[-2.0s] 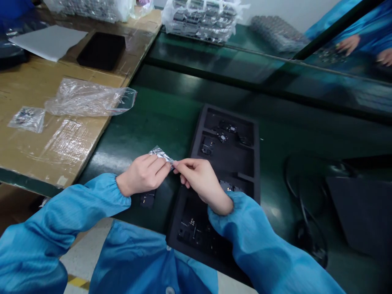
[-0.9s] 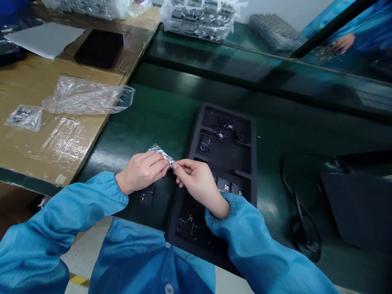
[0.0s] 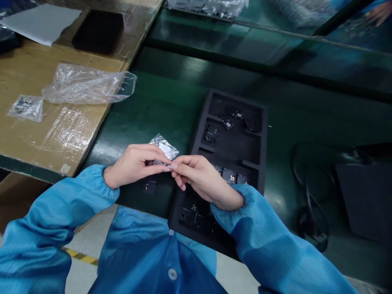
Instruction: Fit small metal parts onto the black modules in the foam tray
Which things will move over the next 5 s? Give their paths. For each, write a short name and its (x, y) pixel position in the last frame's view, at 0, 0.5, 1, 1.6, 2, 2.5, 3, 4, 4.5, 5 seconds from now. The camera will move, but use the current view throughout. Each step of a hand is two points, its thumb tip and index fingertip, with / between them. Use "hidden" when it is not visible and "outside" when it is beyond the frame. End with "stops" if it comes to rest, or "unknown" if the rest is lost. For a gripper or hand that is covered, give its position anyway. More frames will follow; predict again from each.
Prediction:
black rectangular module: (150, 186) (151, 182) (150, 182) (215, 174) (241, 167) (227, 168) (226, 159) (230, 155) stops
tiny metal part: (170, 167) (144, 153) (142, 161) (160, 172) (214, 165) (230, 166) (224, 159) (227, 159) stops
left hand: (169, 168)/(172, 164) (144, 154)/(142, 153) (141, 161)/(140, 161) (160, 171)/(155, 170) (213, 169)/(211, 167) (228, 166)/(229, 168) (224, 158)/(223, 157) (227, 157)/(223, 160) stops
right hand: (170, 166)/(172, 173) (157, 181)/(155, 172) (151, 190)/(149, 172) (201, 174)/(205, 170) (235, 163)/(235, 155) (229, 160)/(222, 151) (220, 169)/(228, 147) (226, 168)/(236, 148) (231, 166)/(235, 149) (231, 165)/(235, 149)

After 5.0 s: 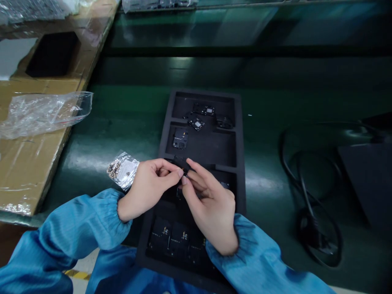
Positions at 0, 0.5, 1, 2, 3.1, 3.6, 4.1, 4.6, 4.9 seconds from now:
black rectangular module: (183, 168) (182, 168) (181, 168) (181, 169) (177, 176) (177, 182) stops
tiny metal part: (183, 173) (184, 174) (183, 174) (182, 174) (178, 179) stops
left hand: (183, 171)/(180, 174) (184, 173)/(181, 176) (181, 174)/(180, 175) (179, 176)/(175, 175) (177, 180)/(176, 174) (176, 183)/(174, 184) (178, 183)/(175, 182) (178, 184)/(175, 181) (177, 186)/(174, 182)
right hand: (186, 178)/(186, 160) (185, 177)/(186, 161) (184, 177)/(185, 161) (185, 177)/(183, 163) (181, 179)/(185, 167) (180, 183)/(183, 168) (181, 182)/(182, 167) (180, 182)/(184, 169) (180, 183)/(184, 170)

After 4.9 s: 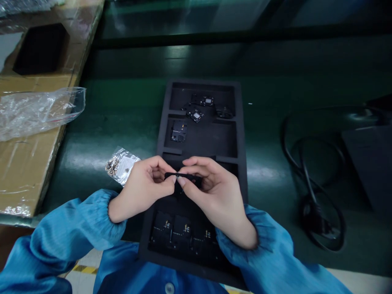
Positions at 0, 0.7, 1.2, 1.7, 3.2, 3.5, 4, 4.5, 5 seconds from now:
black rectangular module: (178, 176) (178, 173) (177, 175) (178, 175) (178, 175) (178, 175) (182, 175) (203, 187) (166, 178)
left hand: (177, 180)/(174, 176) (177, 175)/(174, 174) (177, 176)/(174, 176) (176, 173)/(172, 173) (177, 174)/(176, 172) (177, 174)/(177, 173) (181, 183)/(178, 173) (203, 201)/(203, 186) (166, 167)/(169, 167)
right hand: (180, 177)/(183, 163) (182, 174)/(184, 159) (181, 174)/(184, 162) (189, 166)/(185, 156) (182, 173)/(179, 174) (182, 174)/(179, 174) (185, 169)/(183, 170) (213, 187)/(212, 183) (260, 144)/(251, 140)

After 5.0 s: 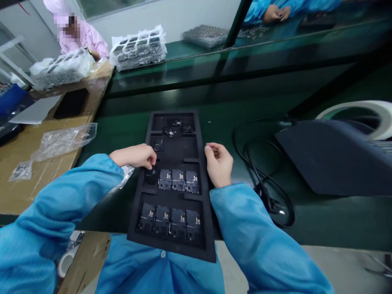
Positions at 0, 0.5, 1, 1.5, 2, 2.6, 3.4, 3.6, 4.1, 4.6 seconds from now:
black rectangular module: (159, 145) (160, 143) (160, 155) (151, 173) (147, 163) (147, 165) (144, 165) stops
left hand: (150, 168)/(152, 168) (158, 149)/(164, 136) (155, 163)/(169, 145) (115, 167)/(119, 159) (122, 176)/(124, 178) (124, 175)/(122, 177) (126, 177)/(127, 176) (125, 177)/(125, 175) (125, 177)/(126, 176) (119, 171)/(121, 171)
right hand: (206, 147)/(205, 146) (206, 150)/(203, 146) (181, 157)/(182, 146) (155, 171)/(153, 158) (148, 167)/(151, 156) (148, 169)/(150, 156) (127, 178)/(127, 180) (127, 177)/(128, 179) (127, 176)/(128, 176) (127, 173)/(128, 175)

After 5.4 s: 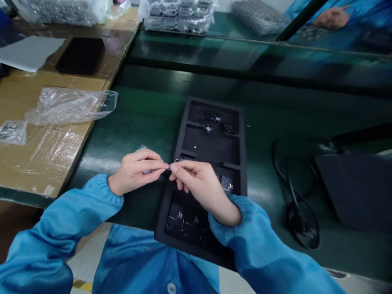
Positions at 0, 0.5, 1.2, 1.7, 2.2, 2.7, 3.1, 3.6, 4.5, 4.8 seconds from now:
black rectangular module: (180, 161) (180, 161) (185, 165) (189, 164) (198, 171) (197, 164) (192, 170) (192, 169) stops
tiny metal part: (168, 167) (177, 170) (166, 159) (168, 161) (180, 173) (184, 177) (185, 173) (191, 171) (194, 172) (196, 173)
left hand: (163, 167)/(168, 168) (174, 171)/(174, 170) (166, 158)/(164, 160) (169, 161)/(166, 162) (181, 173)/(179, 174) (184, 177)/(182, 179) (183, 172)/(183, 175) (188, 168)/(189, 173) (188, 170)/(188, 173) (189, 171)/(186, 162)
right hand: (171, 167)/(168, 175) (178, 168)/(177, 175) (186, 172)/(184, 156) (189, 171)/(188, 157) (196, 173)/(196, 160) (198, 170)/(200, 153) (195, 174)/(189, 158) (195, 177)/(190, 160) stops

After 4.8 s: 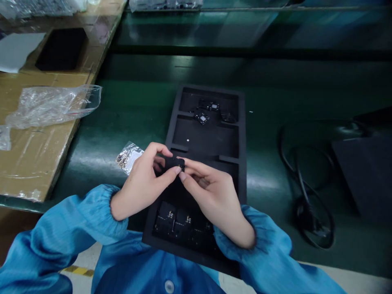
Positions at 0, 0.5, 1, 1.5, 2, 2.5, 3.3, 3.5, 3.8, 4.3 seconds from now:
black rectangular module: (174, 164) (172, 166) (176, 178) (177, 180) (178, 179) (179, 179) (179, 179) (179, 177) (179, 177) (180, 172)
tiny metal part: (181, 170) (179, 171) (179, 178) (177, 179) (177, 178) (177, 179) (176, 179) (176, 177) hidden hidden
left hand: (174, 168)/(170, 158) (174, 169)/(173, 159) (174, 177)/(179, 171) (175, 179)/(175, 179) (175, 179)/(176, 179) (176, 181)/(177, 178) (175, 181)/(177, 177) (175, 180)/(177, 177) (176, 177)/(176, 175) (176, 176)/(177, 166)
right hand: (180, 172)/(174, 159) (178, 175)/(175, 161) (181, 177)/(178, 175) (180, 181)/(175, 177) (180, 180)/(176, 179) (179, 180)/(176, 178) (181, 181)/(177, 177) (180, 180)/(176, 177) (179, 178)/(176, 175) (182, 174)/(182, 170)

